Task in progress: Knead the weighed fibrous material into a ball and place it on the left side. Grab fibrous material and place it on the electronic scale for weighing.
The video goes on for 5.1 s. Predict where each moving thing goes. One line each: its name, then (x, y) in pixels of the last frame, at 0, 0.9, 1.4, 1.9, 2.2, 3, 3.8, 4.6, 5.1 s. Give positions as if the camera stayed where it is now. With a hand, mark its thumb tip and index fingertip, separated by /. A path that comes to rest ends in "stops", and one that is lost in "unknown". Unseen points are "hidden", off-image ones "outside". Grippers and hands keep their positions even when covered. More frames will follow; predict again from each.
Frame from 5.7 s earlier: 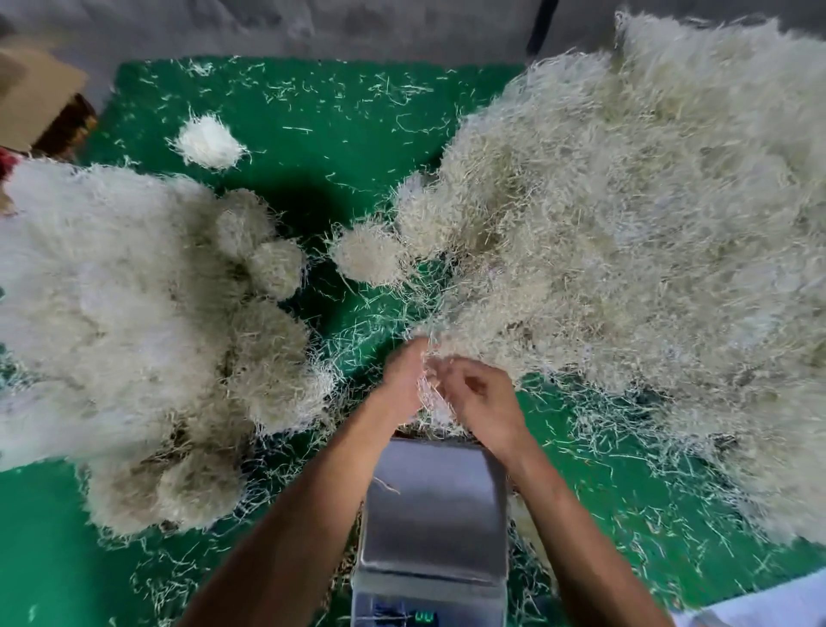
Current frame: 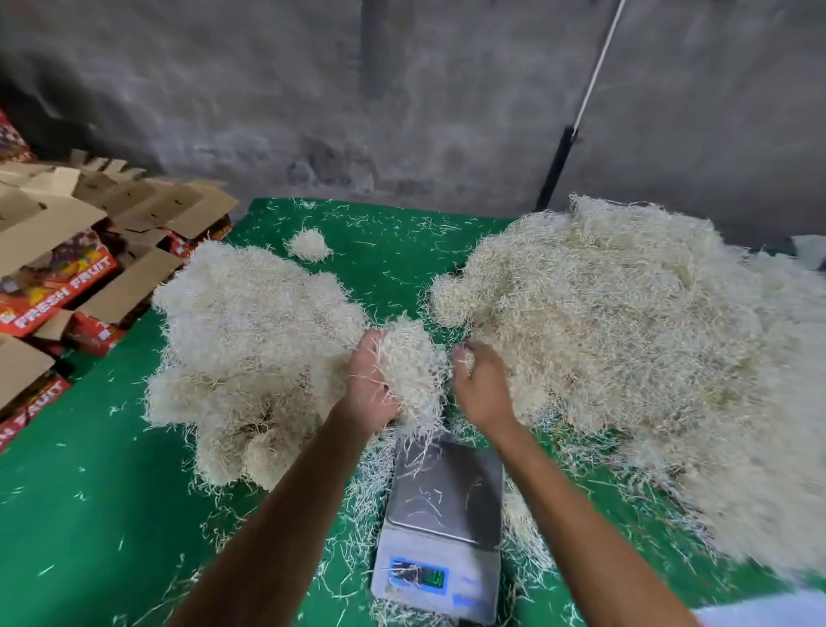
ball of pale shredded fibers: (410, 368) (424, 463) (433, 463) (433, 463) (433, 463) (425, 465) (441, 452) (529, 431) (540, 437)
left hand: (399, 350)/(396, 346) (424, 442)/(435, 446) (374, 486)/(374, 491) (328, 541)/(339, 538) (318, 529)/(332, 531) (328, 531)/(335, 525) (381, 469)/(384, 448) (382, 419)/(366, 392) (462, 312)/(429, 303)
right hand: (456, 348)/(463, 354) (419, 501)/(433, 447) (485, 499)/(482, 513) (508, 570)/(486, 583) (515, 573)/(493, 595) (396, 483)/(421, 442) (462, 401)/(491, 425) (545, 399)/(554, 435) (554, 402)/(569, 433)

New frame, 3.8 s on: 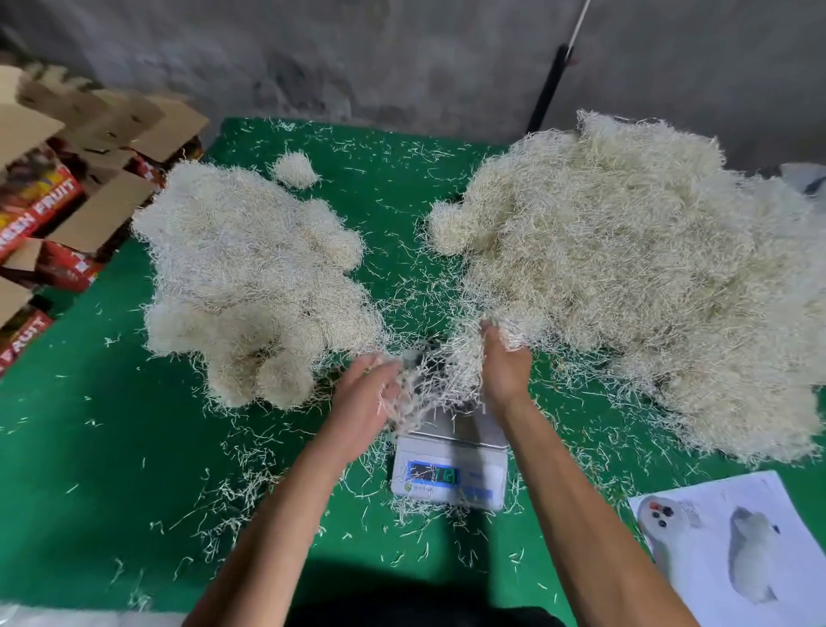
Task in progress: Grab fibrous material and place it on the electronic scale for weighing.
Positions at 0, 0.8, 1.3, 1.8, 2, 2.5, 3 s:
ball of pale shredded fibers: (458, 366) (538, 347) (549, 352) (456, 364) (440, 379) (452, 371) (467, 397)
left hand: (404, 381)/(405, 363) (396, 340)/(377, 317) (475, 233)/(438, 226) (440, 332)/(478, 357) (440, 364)/(442, 366) (434, 366)/(435, 364) (396, 421)/(396, 415)
right hand: (480, 317)/(502, 342) (557, 315)/(560, 351) (566, 316)/(575, 348) (500, 332)/(472, 358) (445, 362)/(435, 358) (445, 385)/(465, 363) (513, 413)/(526, 404)

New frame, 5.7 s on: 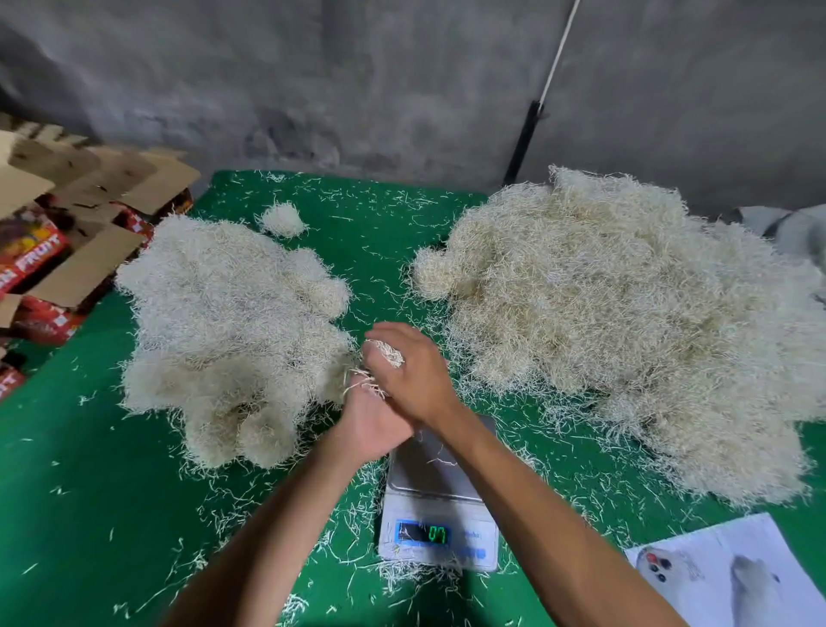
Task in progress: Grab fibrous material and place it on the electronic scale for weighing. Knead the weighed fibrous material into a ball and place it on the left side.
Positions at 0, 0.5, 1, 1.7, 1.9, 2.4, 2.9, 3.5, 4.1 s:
ball of pale shredded fibers: hidden hidden (197, 431) (149, 438) stops
loose bunch of pale shredded fibers: hidden hidden hidden hidden hidden hidden (465, 355) (457, 373) (434, 370)

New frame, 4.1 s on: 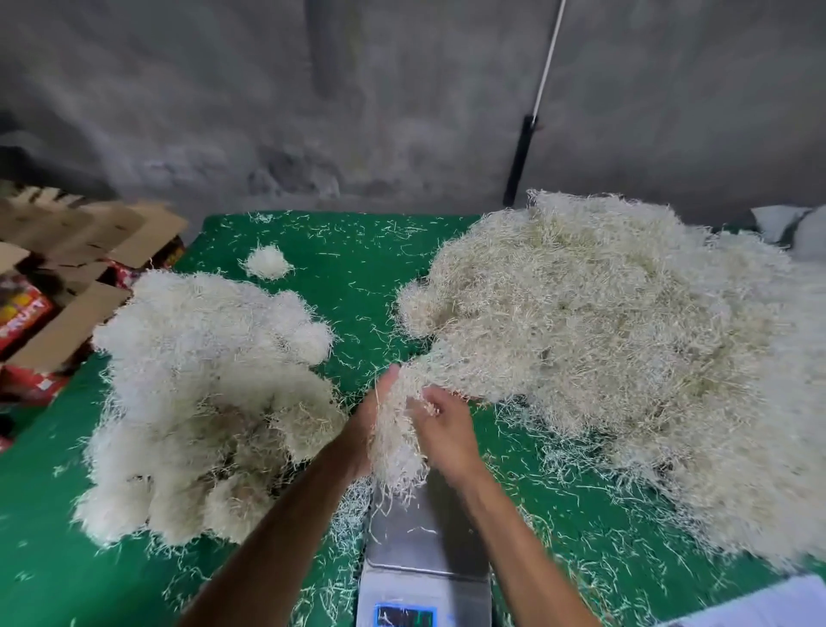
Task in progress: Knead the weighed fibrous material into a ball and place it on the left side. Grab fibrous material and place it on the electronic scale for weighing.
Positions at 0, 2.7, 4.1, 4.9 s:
loose bunch of pale shredded fibers: (400, 433) (397, 414) (417, 494) (433, 513)
left hand: (402, 370)/(428, 389) (397, 437)/(392, 418) (386, 488)/(371, 477) (317, 579)/(342, 574)
right hand: (408, 399)/(406, 404) (451, 343)/(470, 354) (445, 511)/(457, 466) (529, 611)/(528, 597)

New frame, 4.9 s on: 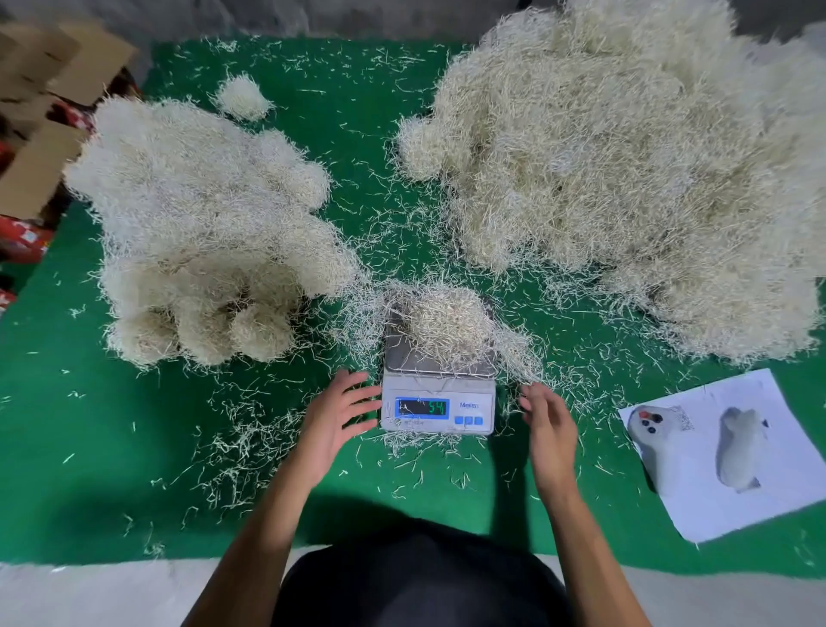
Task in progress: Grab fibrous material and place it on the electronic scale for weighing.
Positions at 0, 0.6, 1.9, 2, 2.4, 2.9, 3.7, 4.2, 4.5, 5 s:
loose bunch of pale shredded fibers: (448, 324) (448, 324) (417, 287) (411, 286) (388, 304) (457, 274) (504, 248) (532, 247) (548, 235) (463, 288)
small tuft of pale fibers: hidden hidden hidden hidden hidden hidden hidden hidden (417, 189) (440, 209)
left hand: (349, 372)/(367, 374) (320, 381)/(348, 384) (360, 314)/(345, 301) (349, 321)/(315, 294) (309, 260)/(310, 254) (284, 272)/(289, 281) (324, 300)/(325, 304) (367, 291)/(355, 309) (413, 199)/(419, 171) (407, 259)/(422, 278)
right hand: (531, 389)/(528, 384) (523, 401)/(517, 399) (481, 260)/(479, 272) (468, 246)/(470, 264) (367, 287)/(409, 266) (449, 225)/(467, 234) (531, 200)/(511, 210) (563, 204)/(545, 208) (585, 181)/(566, 187) (494, 227)/(473, 233)

